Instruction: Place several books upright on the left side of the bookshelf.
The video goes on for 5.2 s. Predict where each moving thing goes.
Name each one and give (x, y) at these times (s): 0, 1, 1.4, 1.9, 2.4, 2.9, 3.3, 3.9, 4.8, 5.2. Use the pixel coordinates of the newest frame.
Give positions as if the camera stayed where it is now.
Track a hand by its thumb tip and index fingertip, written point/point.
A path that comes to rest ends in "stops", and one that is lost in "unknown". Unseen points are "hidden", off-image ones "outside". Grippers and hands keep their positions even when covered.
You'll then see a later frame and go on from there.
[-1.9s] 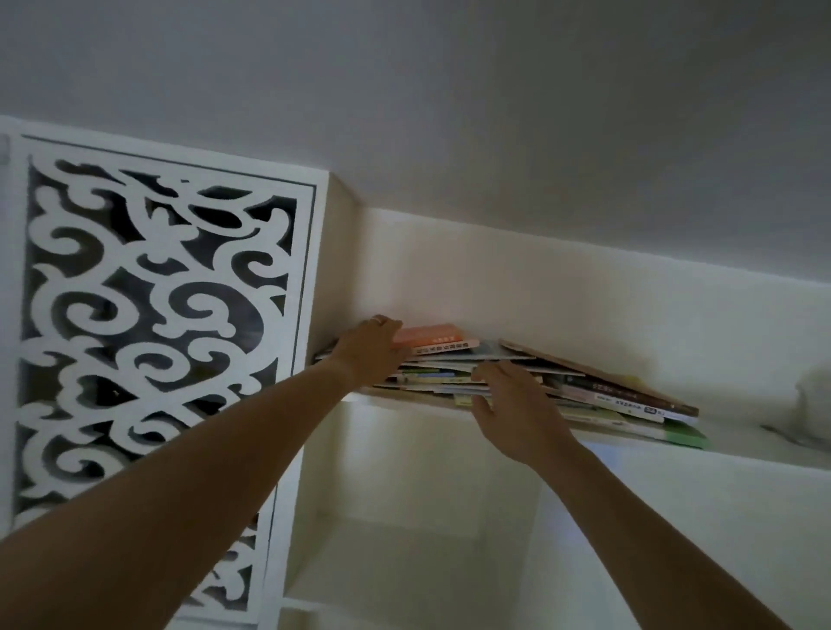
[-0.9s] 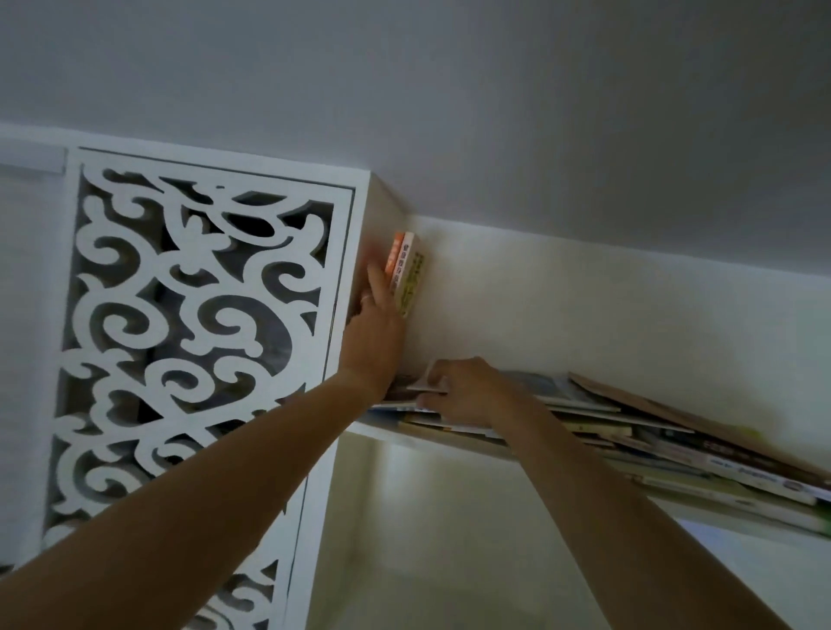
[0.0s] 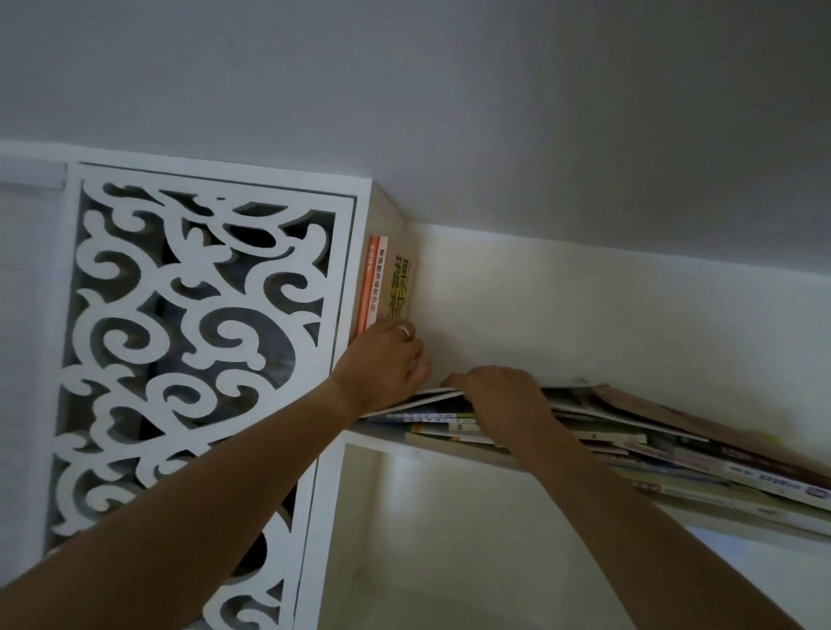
thin white illustrated booklets: (441, 395) (471, 366) (473, 334) (422, 293) (399, 287) (389, 291) stops
white magazine with blue picture: hidden hidden hidden hidden (512, 395) (473, 405) (436, 315) (407, 297) (405, 300) (405, 305)
small blue and green books: (426, 418) (426, 418) (426, 418) (426, 418) (426, 418) (426, 418) (426, 418) (414, 407) (420, 403) (437, 399)
left hand: (429, 351)/(412, 364) (454, 372)/(432, 355) (439, 343)/(429, 316) (411, 338)/(436, 281) (429, 324)/(437, 321) (475, 419)/(456, 405) (419, 357)/(410, 297) (392, 375)/(396, 343) (387, 380)/(394, 345) (383, 384)/(392, 357)
right hand: (473, 392)/(444, 377) (505, 379)/(500, 343) (521, 343)/(552, 290) (504, 373)/(497, 366) (440, 370)/(422, 370) (478, 345)/(470, 366) (478, 336)/(491, 321) (423, 423)/(437, 403) (429, 412)/(427, 395) (452, 401)/(448, 386)

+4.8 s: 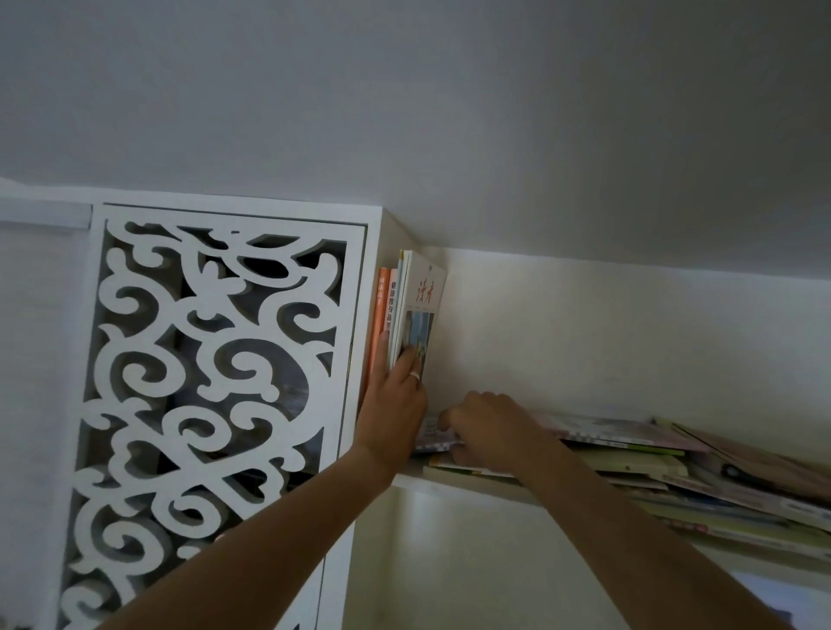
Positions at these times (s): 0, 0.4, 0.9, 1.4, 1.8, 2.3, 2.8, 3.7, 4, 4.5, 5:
white magazine with blue picture: (419, 325) (420, 331) (430, 341) (428, 322) (417, 301) stops
small blue and green books: (436, 439) (454, 433) (466, 428) (490, 353) (431, 342) (435, 361) (444, 366) (418, 320) stops
pale yellow and pink books: (617, 443) (617, 443) (617, 443) (617, 443) (617, 443) (609, 456) (599, 444) (451, 367) (450, 347) (458, 363) (452, 358)
magazines with orange-edged back cover: hidden hidden hidden hidden hidden (499, 464) (499, 464) (499, 464) (509, 463) (526, 461) (500, 382)
left hand: (403, 408)/(409, 372) (399, 412)/(408, 383) (437, 404)/(433, 373) (439, 397)/(433, 342) (440, 393)/(427, 337) (420, 406)/(418, 380) (425, 409)/(419, 388) (442, 390)/(421, 337) (425, 386)/(426, 339) (439, 385)/(433, 349) (439, 388)/(430, 345)
right hand: (447, 443)/(445, 424) (471, 431)/(466, 414) (477, 428)/(474, 408) (490, 335)/(490, 348) (416, 373)/(409, 381) (502, 449)/(507, 427) (569, 448)/(558, 414) (431, 377)/(443, 350) (420, 371)/(425, 353) (473, 458)/(475, 441) (538, 401)/(540, 389)

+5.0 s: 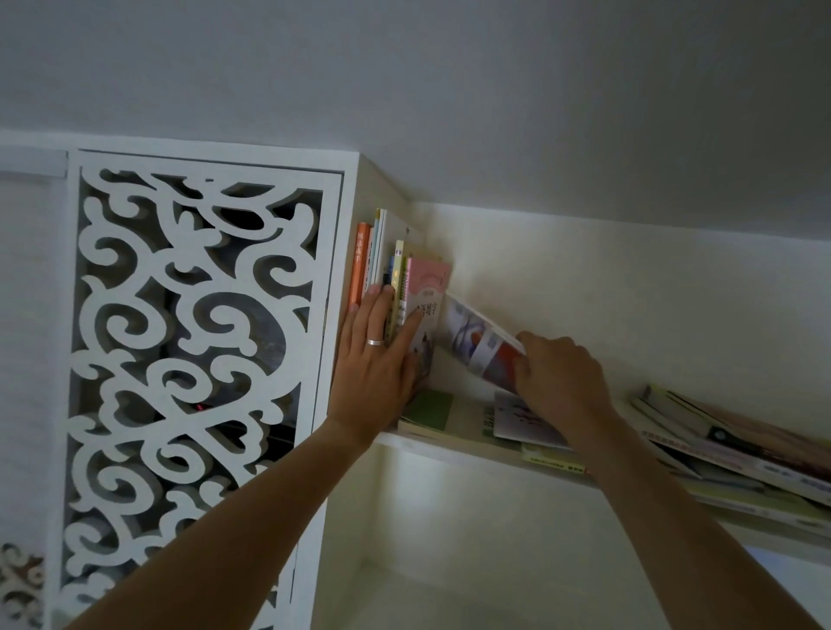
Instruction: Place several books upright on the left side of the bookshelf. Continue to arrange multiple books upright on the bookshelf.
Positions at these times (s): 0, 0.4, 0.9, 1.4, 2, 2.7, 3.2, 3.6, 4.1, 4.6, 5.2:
pale yellow and pink books: (419, 312) (408, 299) (406, 299) (402, 295) (390, 326) stops
magazines with orange-edged back cover: (487, 344) (462, 268) (458, 299) (428, 308) (430, 305) (437, 300) (421, 302) (416, 305) stops
bunch of cream, lilac and brown books: (740, 444) (740, 444) (740, 444) (740, 444) (740, 444) (740, 444) (740, 444) (740, 444) (740, 444) outside outside
white magazine with ink painting: (532, 422) (532, 422) (532, 422) (532, 422) (532, 422) (560, 430) (588, 436) (575, 433) (557, 423) stops
left hand: (419, 347)/(410, 303) (413, 344)/(410, 302) (414, 344)/(412, 302) (424, 347)/(391, 291) (415, 353)/(418, 318) (423, 360)/(445, 319) (472, 386)/(429, 369) (459, 392)/(429, 359) (462, 397)/(435, 361) (465, 398)/(439, 356) (461, 392)/(437, 353)
right hand: (518, 363)/(523, 351) (470, 265)/(478, 263) (476, 346)/(483, 316) (414, 421)/(410, 330) (406, 389)/(409, 344) (512, 416)/(516, 396) (525, 409)/(533, 424) (539, 409)/(541, 413) (589, 424)/(593, 397) (693, 455)/(682, 386) (709, 449)/(702, 377)

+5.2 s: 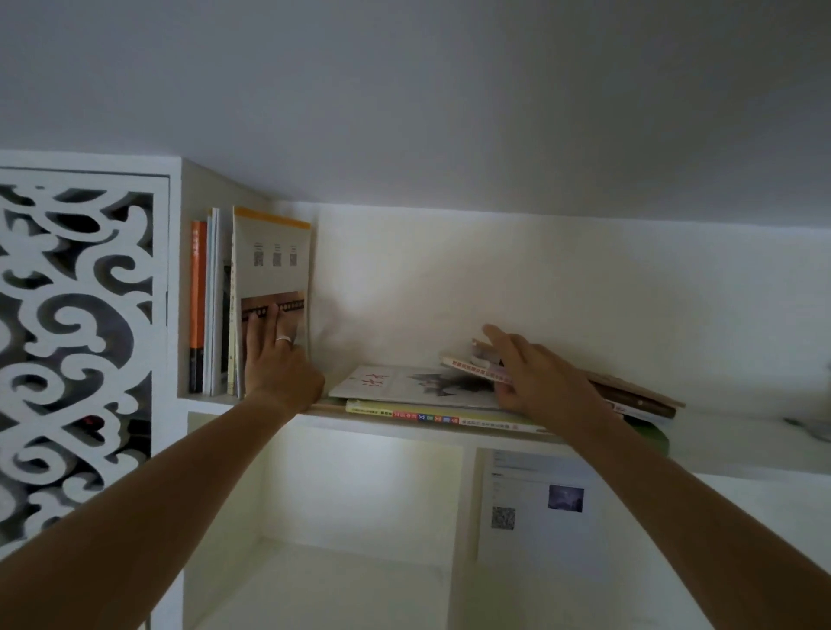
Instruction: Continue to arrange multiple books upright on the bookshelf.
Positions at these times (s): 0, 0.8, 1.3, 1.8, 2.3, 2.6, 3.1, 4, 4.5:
magazines with orange-edged back cover: (271, 296) (269, 290) (252, 294) (252, 277) (234, 294) stops
bunch of cream, lilac and brown books: (578, 383) (357, 274) (337, 325) (324, 285) (284, 288) stops
white magazine with ink painting: (422, 386) (422, 386) (422, 386) (422, 386) (422, 386) (363, 400) (322, 396) (421, 386) (436, 383)
worn tan and green paperback: (327, 407) (327, 407) (327, 407) (327, 407) (327, 407) (327, 407) (327, 407) (315, 408) (344, 400)
left hand: (314, 366)/(296, 335) (301, 314)/(311, 324) (304, 328)/(310, 305) (298, 315)/(291, 281) (295, 324)/(271, 275) (294, 328)/(297, 308) (295, 311)/(295, 288) (324, 361)/(311, 362) (290, 353)/(303, 339)
right hand: (497, 385)/(486, 329) (343, 275)/(365, 241) (298, 340)/(337, 303) (307, 313)/(334, 300) (270, 374)/(297, 289) (296, 404)/(314, 380) (295, 403)/(310, 389) (313, 399)/(308, 391) (344, 394)/(338, 386)

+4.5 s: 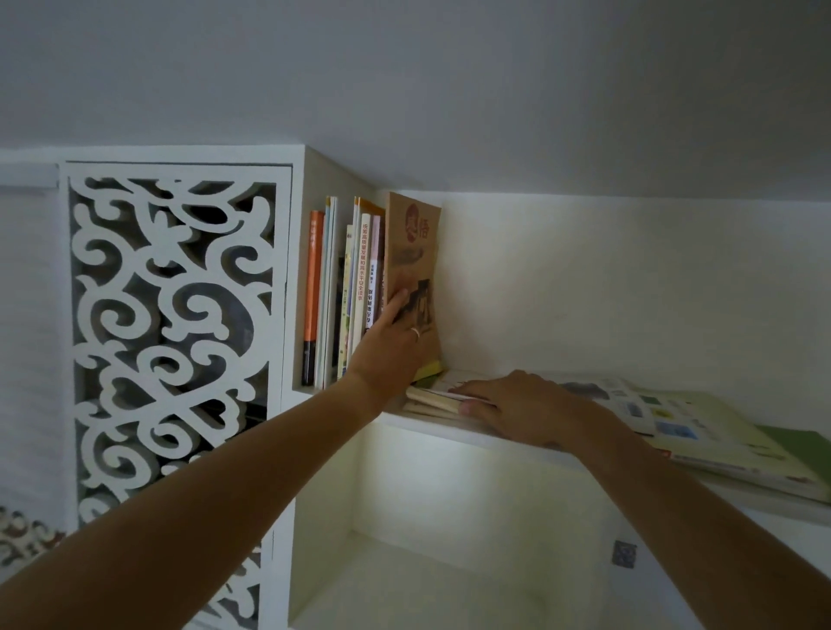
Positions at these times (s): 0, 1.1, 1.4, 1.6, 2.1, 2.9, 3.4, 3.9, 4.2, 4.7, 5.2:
bunch of cream, lilac and brown books: (392, 286) (395, 288) (395, 286) (397, 284) (390, 291) (377, 284) stops
white magazine with ink painting: (552, 394) (590, 403) (606, 393) (570, 380) (493, 353) (439, 268) (424, 280) (436, 296) (436, 294) (432, 289) (409, 251)
worn tan and green paperback: (448, 404) (469, 387) (486, 351) (486, 343) (476, 351) (423, 286) (391, 249) (397, 261) (398, 258) (396, 254) (393, 242)
yellow book with multicolored spine: (675, 426) (675, 426) (675, 426) (675, 426) (675, 426) (675, 426) (675, 426) (626, 427) (659, 430) (512, 315) (417, 264)
left hand: (398, 351)/(409, 337) (429, 361)/(448, 340) (426, 371)/(448, 308) (431, 382)/(457, 335) (439, 340)/(440, 325) (438, 327)/(427, 291) (427, 330)/(425, 285) (433, 341)/(427, 290) (436, 334)/(426, 289) (439, 333)/(428, 287) (439, 335)/(412, 274)
right hand: (461, 402)/(450, 391) (484, 388)/(475, 373) (496, 323)/(500, 320) (497, 320)/(501, 320) (467, 394)/(478, 330) (391, 275)/(432, 251) (404, 300)/(409, 288) (518, 434)/(558, 408) (619, 484)/(567, 405) (513, 275)/(514, 283) (417, 261)/(404, 250)

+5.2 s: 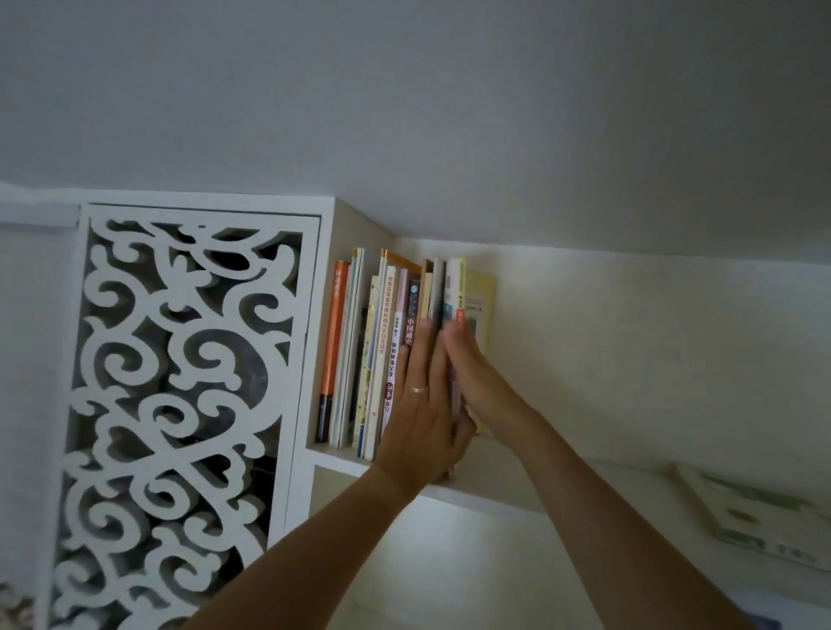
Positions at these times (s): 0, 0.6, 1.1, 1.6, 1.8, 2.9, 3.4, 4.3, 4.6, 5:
bunch of cream, lilac and brown books: (400, 335) (400, 335) (400, 335) (400, 335) (400, 335) (400, 335) (402, 336) (405, 334) (402, 356) (402, 356)
white magazine with ink painting: (438, 305) hidden hidden hidden hidden (427, 349) (461, 363) (469, 347) stops
worn tan and green paperback: (426, 299) (431, 353) (431, 353) (431, 353) (431, 353) (431, 353) (431, 353) (437, 352) (447, 355) (431, 368)
yellow book with multicolored spine: (465, 331) (475, 359) (491, 363) (494, 359) (482, 338) (419, 353) (454, 363) (483, 355) (465, 356) (472, 351)
white and green book: (760, 517) (760, 517) outside (749, 478) (531, 378) (442, 353) (464, 361) (496, 363) (479, 364) (487, 364)
left hand: (465, 392)/(440, 329) (458, 426)/(462, 382) (479, 425)/(463, 380) (473, 420)/(476, 385) (448, 414)/(466, 367) (401, 403)/(384, 344) (427, 401)/(393, 349) (438, 418)/(415, 377) (458, 434)/(446, 419) (429, 335)/(421, 340)
right hand: (448, 317)/(431, 304) (468, 466)/(471, 478) (689, 534)/(699, 467) (601, 395)/(619, 408) (516, 323)/(507, 334) (392, 436)/(451, 355) (442, 435)/(470, 368) (450, 432)/(489, 384) (426, 430)/(476, 369) (446, 422)/(484, 367)

